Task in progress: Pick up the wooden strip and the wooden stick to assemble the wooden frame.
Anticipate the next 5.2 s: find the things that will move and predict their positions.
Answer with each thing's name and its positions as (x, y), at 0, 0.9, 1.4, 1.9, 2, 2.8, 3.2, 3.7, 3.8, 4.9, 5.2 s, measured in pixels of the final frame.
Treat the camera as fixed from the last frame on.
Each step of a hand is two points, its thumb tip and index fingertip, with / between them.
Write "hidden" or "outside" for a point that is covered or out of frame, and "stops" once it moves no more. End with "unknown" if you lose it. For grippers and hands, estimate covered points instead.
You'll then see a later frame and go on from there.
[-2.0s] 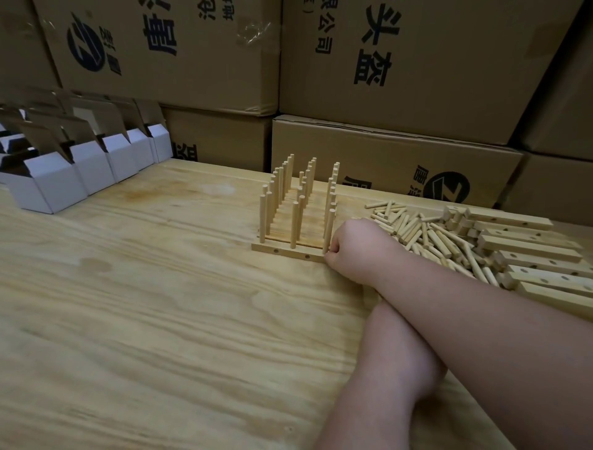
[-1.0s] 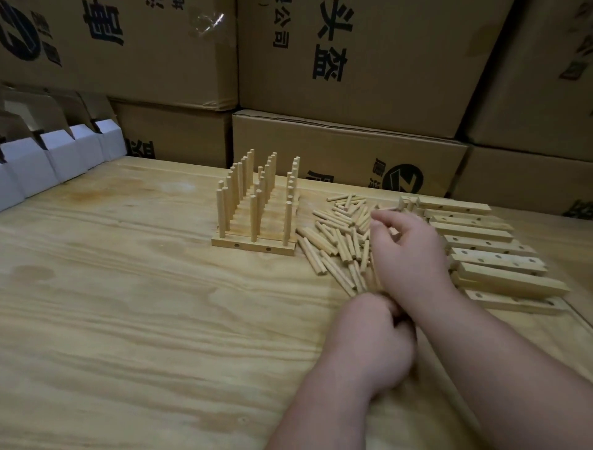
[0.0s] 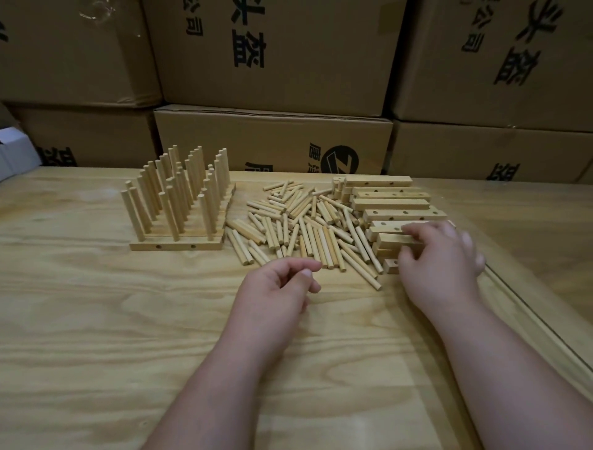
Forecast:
wooden strip with holes: (422, 242) (352, 249) (312, 261) (273, 251) (271, 251) (264, 262) (267, 263) (251, 241) (257, 247) (282, 305) (283, 307)
round wooden stick: hidden hidden hidden hidden hidden hidden (327, 266) (335, 259) (338, 247) (314, 253) (312, 260)
left hand: (304, 269)/(322, 263) (320, 267)/(320, 252) (305, 258)/(306, 254) (257, 251)/(270, 243) (253, 248)/(268, 241) (246, 254)/(270, 240) (250, 250)/(251, 228) (255, 231)/(274, 239) (249, 231)/(274, 243) (263, 240)/(297, 255) (273, 238)/(296, 255)
right hand: (405, 247)/(400, 230) (337, 232)/(347, 209) (345, 227)/(336, 226) (316, 270)/(317, 242) (314, 269)/(317, 250) (326, 269)/(323, 265) (324, 265)/(333, 247) (345, 260)/(335, 260) (345, 252)/(334, 250) (317, 259)/(314, 262) (316, 265)/(314, 271)

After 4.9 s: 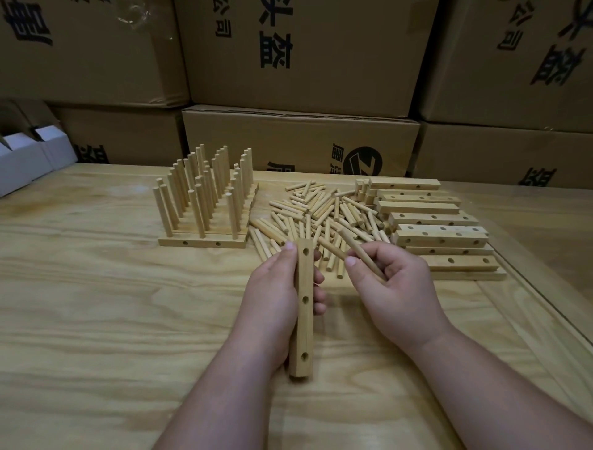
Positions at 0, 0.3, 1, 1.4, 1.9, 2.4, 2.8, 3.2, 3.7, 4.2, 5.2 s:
wooden strip with holes: (303, 306) (304, 308) (309, 316) (319, 313) (308, 317) (316, 324) (320, 326) (321, 329) (324, 330) (319, 310) (300, 262)
round wooden stick: (341, 255) (339, 262) (352, 267) (339, 259) (342, 264) (347, 268) (349, 272) (350, 274) (353, 274) (357, 257) (340, 208)
round wooden stick: (363, 255) (361, 260) (371, 250) (356, 239) (356, 240) (359, 239) (358, 240) (357, 241) (356, 241) (370, 231) (341, 257)
left hand: (290, 239)/(323, 256) (300, 238)/(324, 256) (327, 246)/(330, 265) (299, 235)/(337, 264) (294, 236)/(319, 267) (306, 243)/(327, 271) (314, 245)/(332, 270) (317, 246)/(339, 277) (321, 248)/(332, 256) (303, 242)/(334, 273) (288, 245)/(314, 269)
right hand: (344, 261)/(342, 264) (343, 267)/(342, 273) (346, 264)/(353, 271) (329, 251)/(337, 265) (331, 256)/(352, 272) (335, 261)/(362, 278) (337, 263)/(361, 276) (336, 262)/(360, 276) (339, 266)/(363, 280) (345, 248)/(359, 266) (342, 249)/(339, 262)

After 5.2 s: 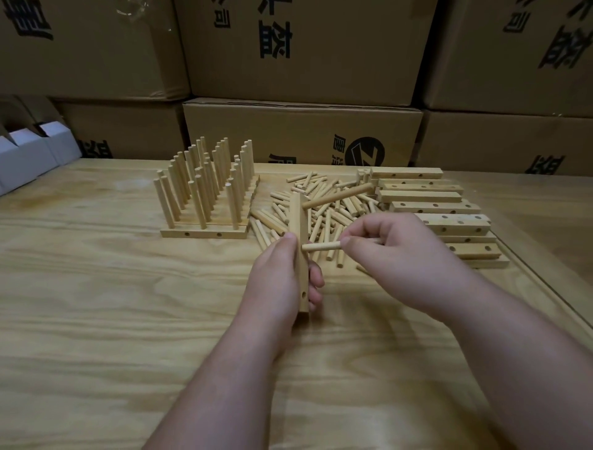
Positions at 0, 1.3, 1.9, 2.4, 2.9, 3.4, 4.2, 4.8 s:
wooden strip with holes: (298, 251) (283, 247) (283, 240) (283, 239) (289, 241) (290, 242) (286, 241) (292, 243)
round wooden stick: (338, 196) (287, 179) (288, 172) (295, 175) (312, 180) (314, 180) (308, 180) (317, 183)
round wooden stick: (339, 244) (301, 219) (305, 211) (310, 213) (322, 221) (323, 222) (318, 222) (323, 226)
round wooden stick: hidden hidden (362, 262) (325, 276) (344, 266) (343, 267) (334, 268) (331, 271)
left hand: (287, 233)/(313, 257) (269, 234)/(300, 243) (266, 224)/(302, 233) (267, 223)/(304, 233) (275, 223)/(308, 237) (277, 223)/(310, 236) (272, 230)/(308, 237) (274, 226)/(312, 243)
right hand: (339, 236)/(337, 249) (368, 234)/(373, 249) (371, 266)/(372, 273) (331, 281)/(332, 279) (331, 267)/(335, 271) (328, 268)/(336, 276) (316, 265)/(325, 276) (317, 267)/(324, 278)

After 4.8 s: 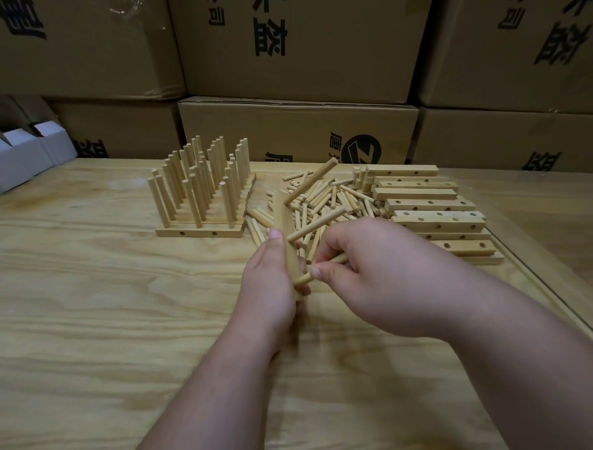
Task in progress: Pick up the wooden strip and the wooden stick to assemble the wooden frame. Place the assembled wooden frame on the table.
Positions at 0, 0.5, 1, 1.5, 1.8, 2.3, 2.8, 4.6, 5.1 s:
wooden strip with holes: (286, 241) (276, 240) (282, 240) (294, 243) (301, 250) (304, 251) (310, 254) hidden hidden
round wooden stick: (310, 181) (296, 179) (308, 178) (314, 177) (329, 188) (333, 188) (343, 190) hidden hidden
round wooden stick: (317, 224) (306, 221) (314, 222) (316, 218) (327, 229) (329, 229) (333, 232) hidden hidden
left hand: (268, 224)/(306, 240) (260, 226)/(294, 245) (272, 225)/(302, 244) (286, 229)/(319, 242) (292, 234)/(329, 247) (293, 239)/(334, 247) (299, 245)/(341, 254) unknown
right hand: (309, 265)/(317, 276) (303, 264)/(311, 273) (301, 266)/(309, 276) (348, 222)/(327, 196) (345, 220)/(334, 215) (339, 216)/(339, 220) (374, 187)/(356, 148) unknown

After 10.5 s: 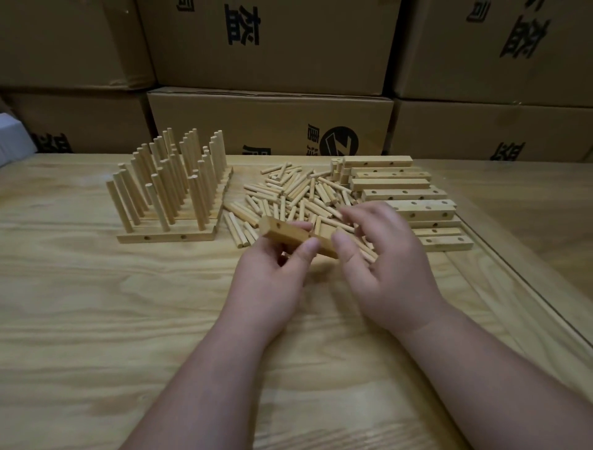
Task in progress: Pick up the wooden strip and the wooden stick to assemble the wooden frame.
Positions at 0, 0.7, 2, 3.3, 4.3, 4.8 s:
wooden strip with holes: (310, 241) (281, 266) (297, 280) (275, 259) (278, 262) (277, 268)
round wooden stick: hidden (339, 239) (345, 242) (296, 195) (319, 214) (317, 215)
round wooden stick: hidden hidden hidden (338, 246) (310, 258) (311, 264)
left hand: (313, 240)/(313, 228) (263, 215)/(299, 234) (311, 235)/(320, 247) (259, 217)/(285, 232) (275, 216)/(279, 214) (266, 216)/(296, 230)
right hand: (337, 233)/(338, 207) (342, 241)/(342, 246) (334, 241)/(329, 238) (345, 246)/(344, 251) (320, 257)/(313, 256) (306, 269)/(301, 260)

